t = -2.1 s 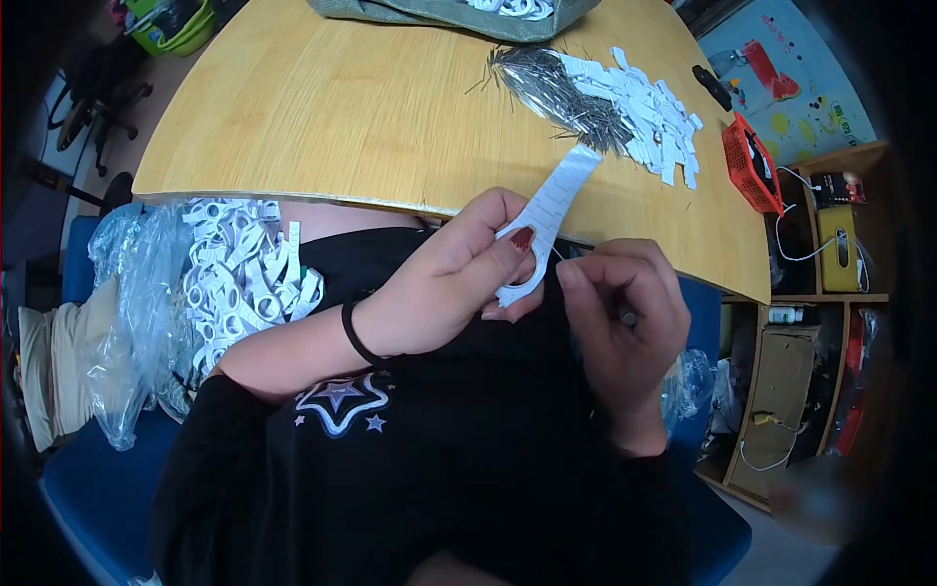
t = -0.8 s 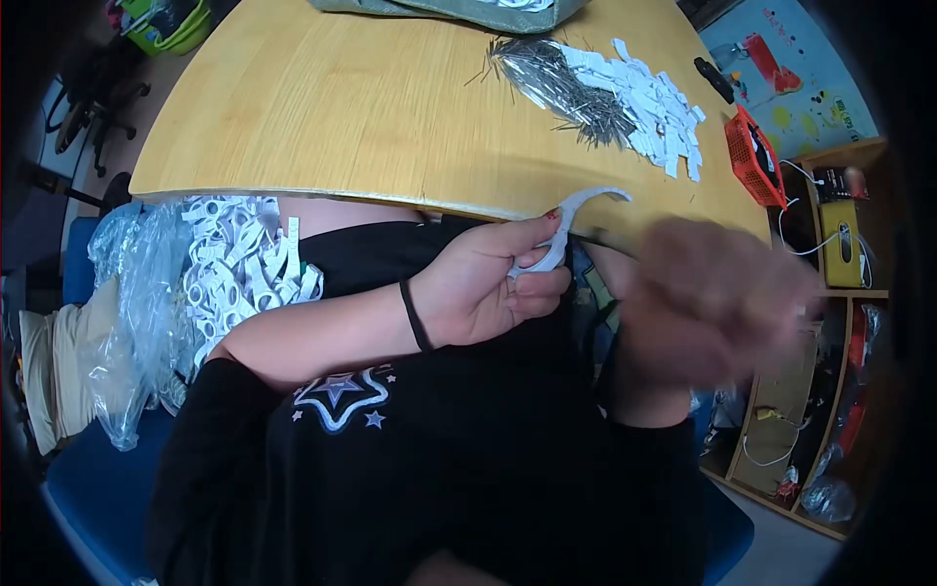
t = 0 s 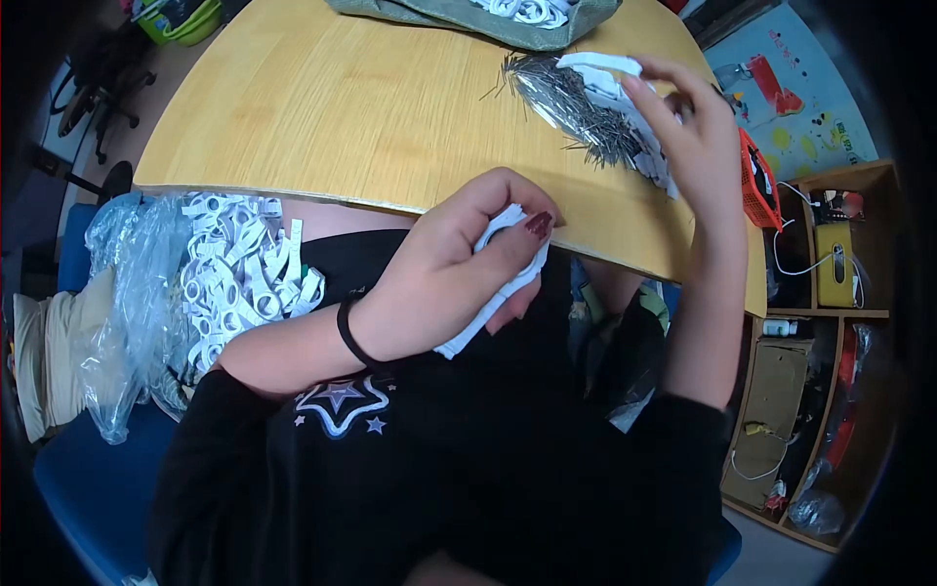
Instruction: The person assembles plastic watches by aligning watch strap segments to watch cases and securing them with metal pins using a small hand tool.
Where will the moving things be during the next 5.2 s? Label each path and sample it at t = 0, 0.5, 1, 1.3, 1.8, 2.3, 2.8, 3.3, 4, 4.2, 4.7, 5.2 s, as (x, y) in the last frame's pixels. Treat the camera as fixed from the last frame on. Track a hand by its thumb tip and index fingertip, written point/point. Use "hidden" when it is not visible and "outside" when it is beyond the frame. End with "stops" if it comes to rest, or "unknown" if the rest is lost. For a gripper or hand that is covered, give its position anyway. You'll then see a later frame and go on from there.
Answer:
white watch case with strap: (502, 264) (513, 262) (506, 239) (531, 268) (503, 266) (484, 251) (509, 268) (509, 271) (532, 272) (527, 268) stops
white watch strap segment: (600, 62) (597, 203) (563, 261) (615, 187) (550, 170) (526, 138) (565, 174) (567, 178) (594, 205) (599, 219) (583, 200) (599, 201)
small metal hand tool: hidden hidden (630, 295) (658, 277) (620, 196) (634, 237) (650, 291) (642, 301) (619, 280) (611, 289) (618, 283) (626, 293)
thin metal pin: hidden hidden hidden hidden hidden hidden (563, 243) (562, 244) (563, 254) (563, 256) (563, 262) (558, 257)
left hand: (542, 235)/(554, 218) (562, 255)/(557, 214) (539, 242)/(541, 247) (543, 237)/(556, 227) (510, 206)/(516, 216) (486, 188)/(516, 196) (519, 212)/(549, 218) (522, 216)/(551, 223) (533, 256)/(539, 243) (528, 252)/(528, 235) (529, 240)/(537, 237) (532, 252)/(541, 242)
right hand: (626, 87)/(635, 77) (620, 218)/(608, 229) (571, 288)/(574, 280) (583, 243)/(585, 233) (562, 194)/(575, 189) (538, 248)/(557, 219) (575, 254)/(591, 247) (568, 257)/(593, 261) (550, 255)/(571, 253) (544, 257)/(566, 260) (553, 265)/(569, 262) (558, 268)/(571, 268)

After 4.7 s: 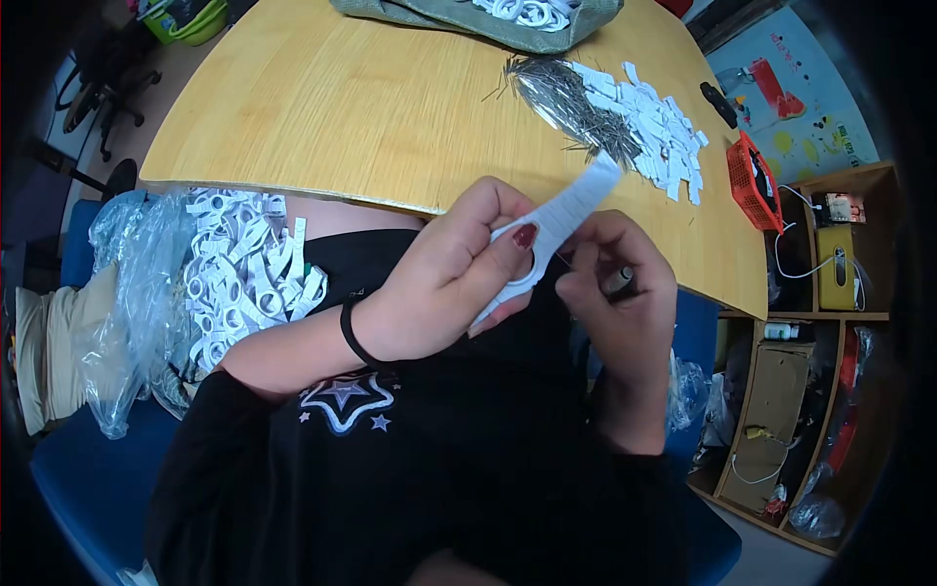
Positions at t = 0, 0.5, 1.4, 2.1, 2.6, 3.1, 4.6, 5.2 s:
white watch case with strap: (517, 264) (523, 262) (533, 270) (529, 270) (501, 292) hidden hidden hidden
white watch strap segment: (580, 195) (596, 196) (583, 202) (580, 203) (566, 231) hidden hidden hidden
small metal hand tool: (616, 280) (624, 289) hidden (632, 270) (632, 219) hidden (621, 286) (630, 283)
white watch case: hidden hidden hidden hidden hidden hidden (529, 291) (507, 270)
white watch strap segment: hidden hidden hidden hidden hidden (595, 82) (578, 212) (536, 180)
left hand: (528, 236)/(536, 234) (531, 248)/(540, 238) (543, 226)/(533, 261) (543, 222)/(529, 261) (522, 246)/(530, 267) (347, 227)/(348, 222) (541, 244)/(544, 253) (512, 211)/(513, 231)
right hand: (552, 262)/(568, 258) (557, 265)/(569, 265) (747, 249)/(687, 301) (788, 291)/(733, 339) (770, 197)/(731, 240) (604, 87)/(613, 82) (561, 261)/(575, 254) (588, 209)/(612, 170)

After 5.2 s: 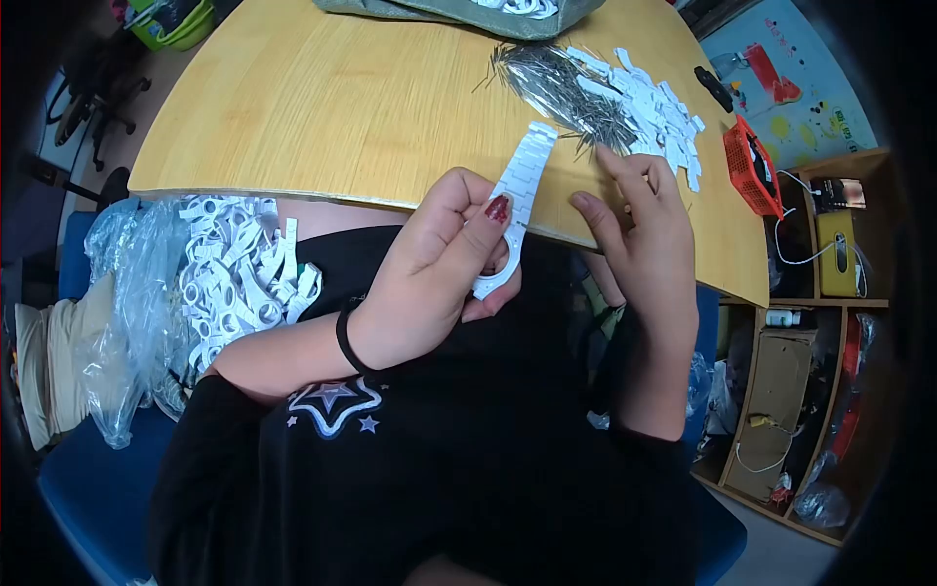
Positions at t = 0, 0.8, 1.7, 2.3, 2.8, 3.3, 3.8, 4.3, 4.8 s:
small metal hand tool: (628, 276) (640, 272) (631, 290) (625, 292) (629, 299) (627, 308) (620, 288) (616, 274) (602, 281)
white watch case: (498, 267) (504, 270) (509, 273) (512, 266) (524, 276) (525, 278) (523, 277) (514, 292) (514, 267)
white watch strap segment: (524, 171) (535, 172) (549, 178) (563, 187) (576, 199) (574, 193) (582, 243) (527, 244) (538, 233)
left hand: (500, 205)/(502, 226) (507, 214)/(525, 228) (514, 229)/(532, 239) (521, 245)/(530, 239) (531, 264)/(541, 247) (531, 268)/(529, 255) (535, 270)/(534, 251) (527, 260)/(537, 251) (517, 251)/(514, 243)
right hand: (582, 199)/(606, 158) (579, 235)/(591, 224) (561, 260)/(580, 238) (552, 252)/(577, 235) (564, 266)/(572, 271) (567, 268)/(576, 272) (557, 266)/(569, 264) (543, 257)/(564, 243) (543, 275)/(549, 265)

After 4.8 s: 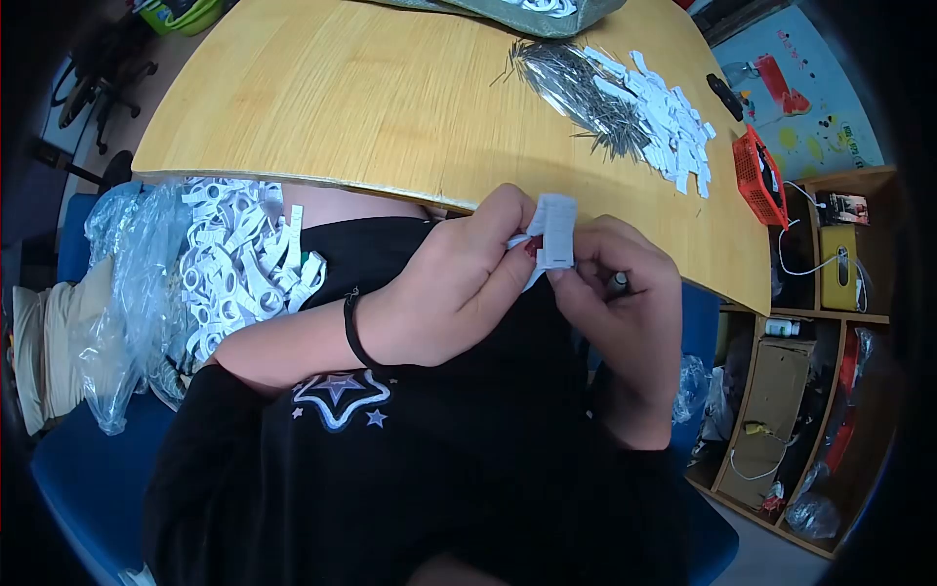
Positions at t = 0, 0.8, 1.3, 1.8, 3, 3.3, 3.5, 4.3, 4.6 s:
small metal hand tool: (616, 281) (614, 272) (629, 291) hidden (644, 264) (634, 280) (640, 283) (619, 296) (654, 295)
white watch case: (530, 264) (507, 292) (508, 291) (507, 294) (530, 260) (524, 263) (516, 263) (532, 271) (537, 267)
white watch strap segment: (555, 230) (546, 231) (546, 198) (543, 206) (587, 178) (588, 200) (569, 191) (578, 196) (589, 213)
thin metal pin: hidden (552, 297) (556, 299) (553, 304) hidden hidden (561, 256) hidden hidden
left hand: (534, 247)/(530, 239) (531, 243)/(551, 243) (535, 244)/(555, 241) (535, 246)/(549, 249) (533, 237)/(539, 237) (535, 240)/(540, 238) (532, 231)/(532, 241) (545, 249)/(543, 249) (548, 224)/(549, 255)
right hand: (557, 272)/(564, 263) (556, 280)/(567, 266) (545, 291)/(564, 273) (554, 287)/(569, 287) (568, 235)/(581, 228) (555, 256)/(571, 249) (567, 265)/(581, 253) (561, 259)/(573, 259) (836, 382)/(757, 395)

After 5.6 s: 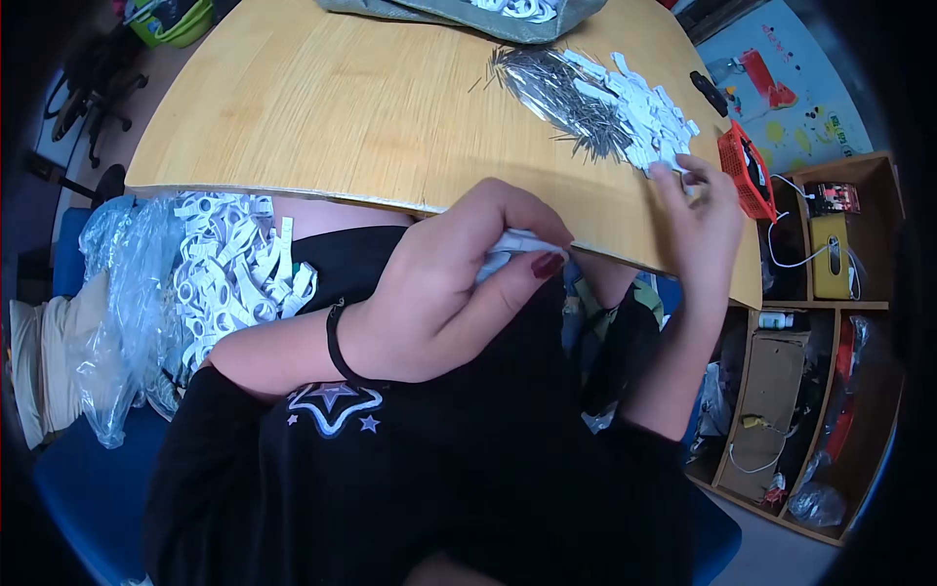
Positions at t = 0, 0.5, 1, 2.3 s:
small metal hand tool: (671, 244) (684, 226) hidden (639, 277)
white watch case: (520, 246) (522, 236) (524, 243) (485, 243)
white watch strap segment: (503, 281) (464, 318) hidden (444, 322)
white watch strap segment: (669, 166) (620, 206) (587, 252) (562, 222)
left hand: (540, 265)/(554, 236) (562, 225)/(575, 204) (544, 258)/(549, 253) (525, 237)/(527, 250)
right hand: (668, 168)/(686, 165) (650, 211)/(646, 184) (615, 201)/(624, 229) (578, 251)/(593, 232)

